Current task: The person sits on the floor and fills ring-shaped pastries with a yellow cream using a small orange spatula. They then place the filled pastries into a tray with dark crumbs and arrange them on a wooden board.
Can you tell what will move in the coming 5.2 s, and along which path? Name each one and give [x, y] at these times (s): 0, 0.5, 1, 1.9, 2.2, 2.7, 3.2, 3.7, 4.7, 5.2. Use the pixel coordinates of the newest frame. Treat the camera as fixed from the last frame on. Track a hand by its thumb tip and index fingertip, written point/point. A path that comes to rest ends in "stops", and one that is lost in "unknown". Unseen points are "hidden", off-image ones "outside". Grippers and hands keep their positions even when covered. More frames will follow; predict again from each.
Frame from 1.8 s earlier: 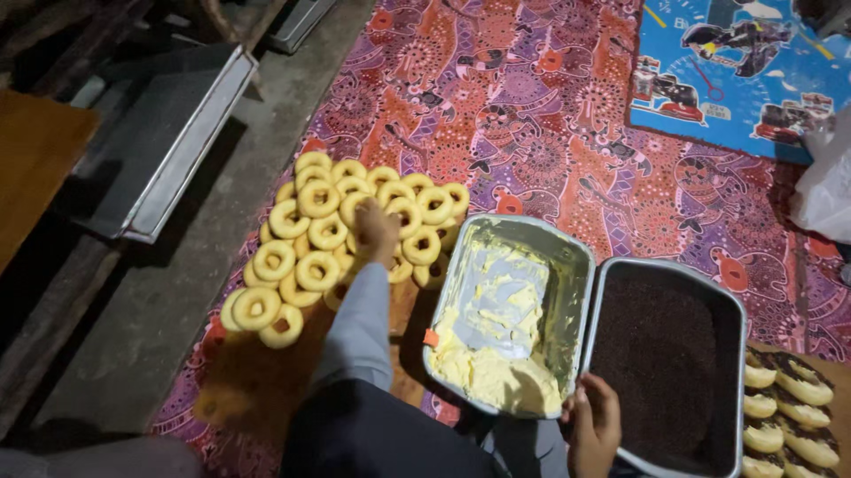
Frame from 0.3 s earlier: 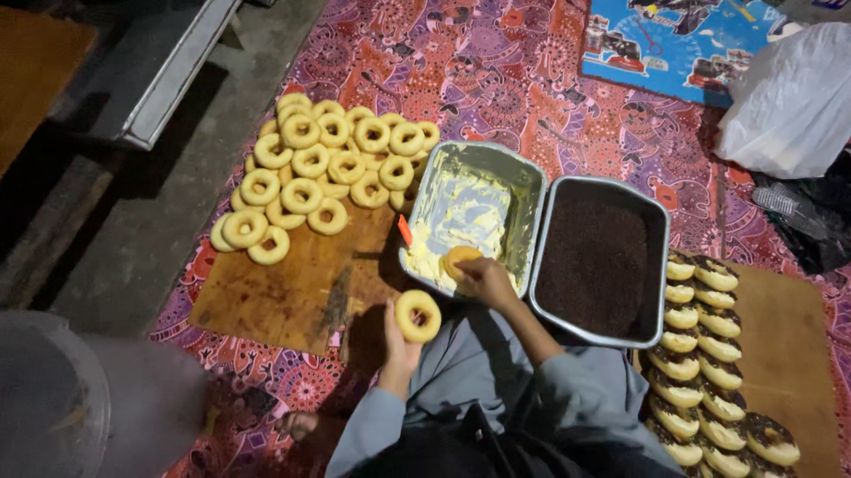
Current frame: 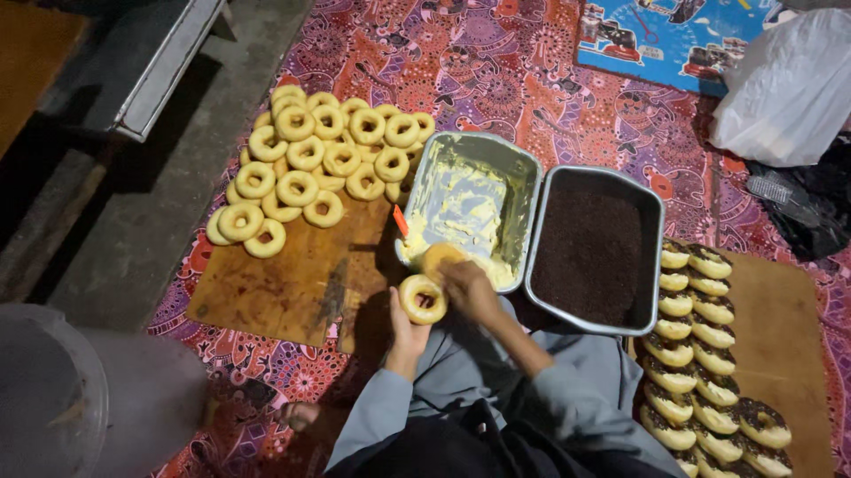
ring doughnut: [443, 260] [467, 256] [490, 296] [703, 342] [771, 383] [754, 391] stops
ring doughnut: [422, 299] [428, 303] [462, 293] [479, 323] [504, 335] [552, 373] [561, 283] [689, 352] [733, 364] [741, 362]
left hand: [391, 288]/[417, 279] [399, 293]/[425, 286] [450, 279]/[475, 273] [461, 300]/[479, 308] [489, 317]/[515, 319] [556, 339]/[563, 343] [491, 318]/[500, 319] [438, 302]/[455, 303] [278, 267]/[287, 272] [239, 214]/[221, 238]
right hand: [445, 285]/[441, 269] [460, 276]/[454, 262] [505, 328]/[495, 300] [728, 366]/[724, 352] [786, 391]/[809, 391] [599, 344]/[571, 337] [558, 292]/[560, 279] [740, 359]/[726, 351] [711, 346]/[724, 335] [650, 306]/[657, 295]

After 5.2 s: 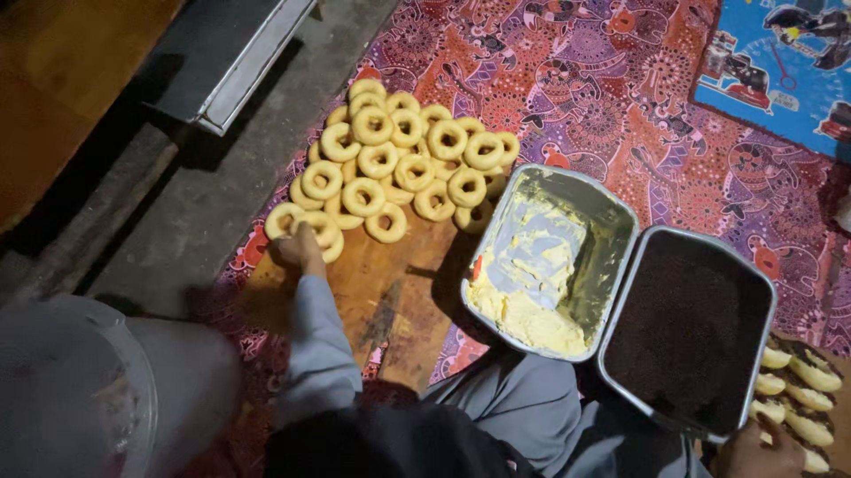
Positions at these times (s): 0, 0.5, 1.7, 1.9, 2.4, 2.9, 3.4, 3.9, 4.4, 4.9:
ring doughnut: [314, 230] [457, 368] [479, 338] [529, 306] [518, 370] [545, 361] [521, 336] [582, 339] [645, 359] [847, 474]
ring doughnut: [328, 244] [485, 358] [460, 341] [478, 351] [491, 358] [498, 366] [477, 356] [511, 369] [546, 399] [537, 389]
left hand: [308, 218]/[285, 237] [450, 361]/[452, 326] [443, 327]/[470, 321] [446, 340]/[471, 333] [477, 341]/[501, 337] [478, 343]/[502, 335] [450, 338]/[475, 328] [483, 342]/[506, 338] [518, 370]/[538, 377] [509, 365]/[531, 369]
right hand: [753, 421]/[763, 409] [495, 361]/[494, 337] [495, 359]/[487, 340] [520, 321]/[518, 303] [520, 409]/[530, 386] [543, 405]/[554, 378] [520, 373]/[524, 344] [587, 363]/[601, 354] [652, 364]/[655, 358] outside

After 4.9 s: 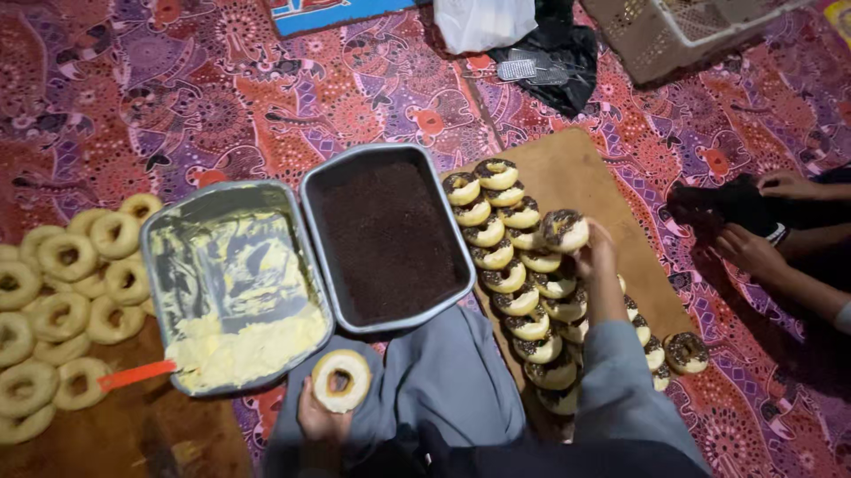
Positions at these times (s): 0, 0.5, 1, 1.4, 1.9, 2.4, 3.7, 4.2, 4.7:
ring doughnut: [340, 380] [346, 382] [409, 284] [404, 274] [563, 229] [557, 199] [562, 190] stops
left hand: [306, 383]/[328, 367] [329, 373]/[343, 360] [341, 360]/[357, 350] [322, 376]/[340, 360] [306, 372]/[331, 357] [319, 374]/[342, 355] [336, 351]/[359, 331] [335, 359]/[354, 343] [337, 368]/[354, 351]
right hand: [588, 220]/[582, 209] [590, 215]/[596, 211] [419, 272]/[408, 268] [408, 281]/[401, 268] [586, 238]/[583, 233] [573, 197]/[576, 191] outside [483, 382]/[471, 362] [424, 400]/[420, 410]

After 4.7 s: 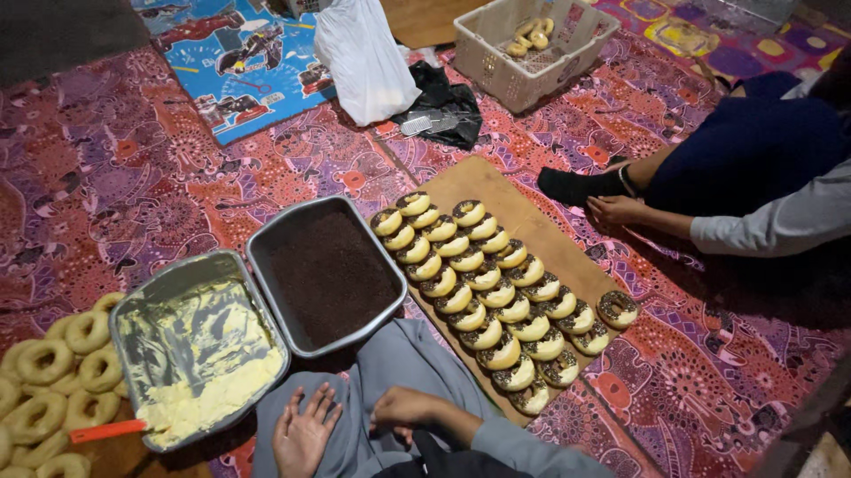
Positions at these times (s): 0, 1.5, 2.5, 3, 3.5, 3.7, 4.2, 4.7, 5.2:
ring doughnut: hidden outside outside outside outside outside [206, 463] outside outside
ring doughnut: outside outside outside outside outside outside [238, 456] [215, 461] [214, 466]
left hand: [286, 406]/[302, 387] outside outside outside outside outside [212, 461]/[237, 431] [190, 470]/[210, 442] outside/[188, 452]
right hand: [376, 419]/[376, 431] [350, 355]/[332, 379] [345, 173]/[338, 164] [430, 374]/[424, 371] [523, 231]/[571, 186] [380, 297]/[364, 276] [258, 460]/[261, 434] [206, 451]/[184, 445] [196, 456]/[170, 453]

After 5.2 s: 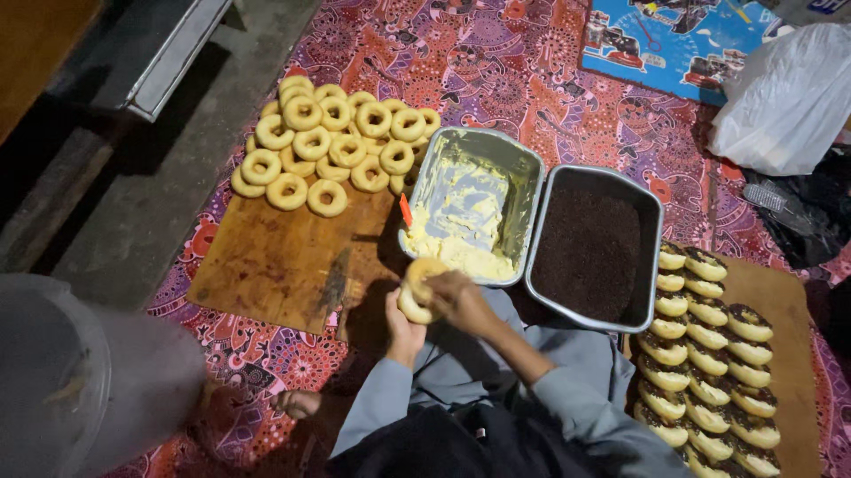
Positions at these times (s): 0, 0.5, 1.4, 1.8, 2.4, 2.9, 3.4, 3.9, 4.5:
ring doughnut: [427, 279] [457, 262] [497, 319] [522, 304] [589, 288] [767, 325] [750, 304] stops
ring doughnut: [415, 304] [429, 302] [470, 291] [474, 305] [482, 326] [468, 327] [479, 335] [546, 353] [579, 290]
left hand: [395, 289]/[409, 279] [406, 294]/[421, 287] [452, 298]/[479, 293] [453, 295]/[475, 288] [457, 313]/[478, 312] [448, 306]/[468, 307] [455, 312]/[477, 316] [516, 328]/[528, 335] [497, 322]/[513, 326]
right hand: [438, 298]/[429, 280] [460, 285]/[452, 268] [504, 339]/[496, 316] [523, 329]/[517, 303] [591, 296]/[585, 285] [791, 339]/[794, 333] [775, 315]/[787, 311] [572, 342]/[550, 331] [570, 304]/[567, 295]

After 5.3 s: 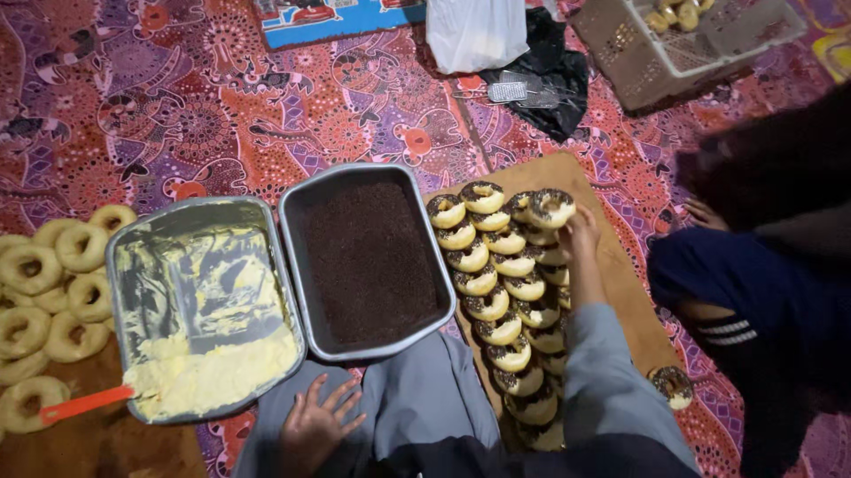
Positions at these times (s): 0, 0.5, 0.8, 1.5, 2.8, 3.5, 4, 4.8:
ring doughnut: [549, 208] [521, 184] [514, 177] stops
left hand: [300, 392]/[327, 376] [300, 394]/[326, 376] [287, 401]/[305, 383] outside outside outside outside outside
right hand: [567, 209]/[578, 198] [537, 183]/[546, 175] [489, 264]/[493, 263] [424, 395]/[419, 387] [413, 387]/[406, 381] [395, 372]/[391, 367] [399, 352]/[399, 351] [418, 365]/[419, 359]

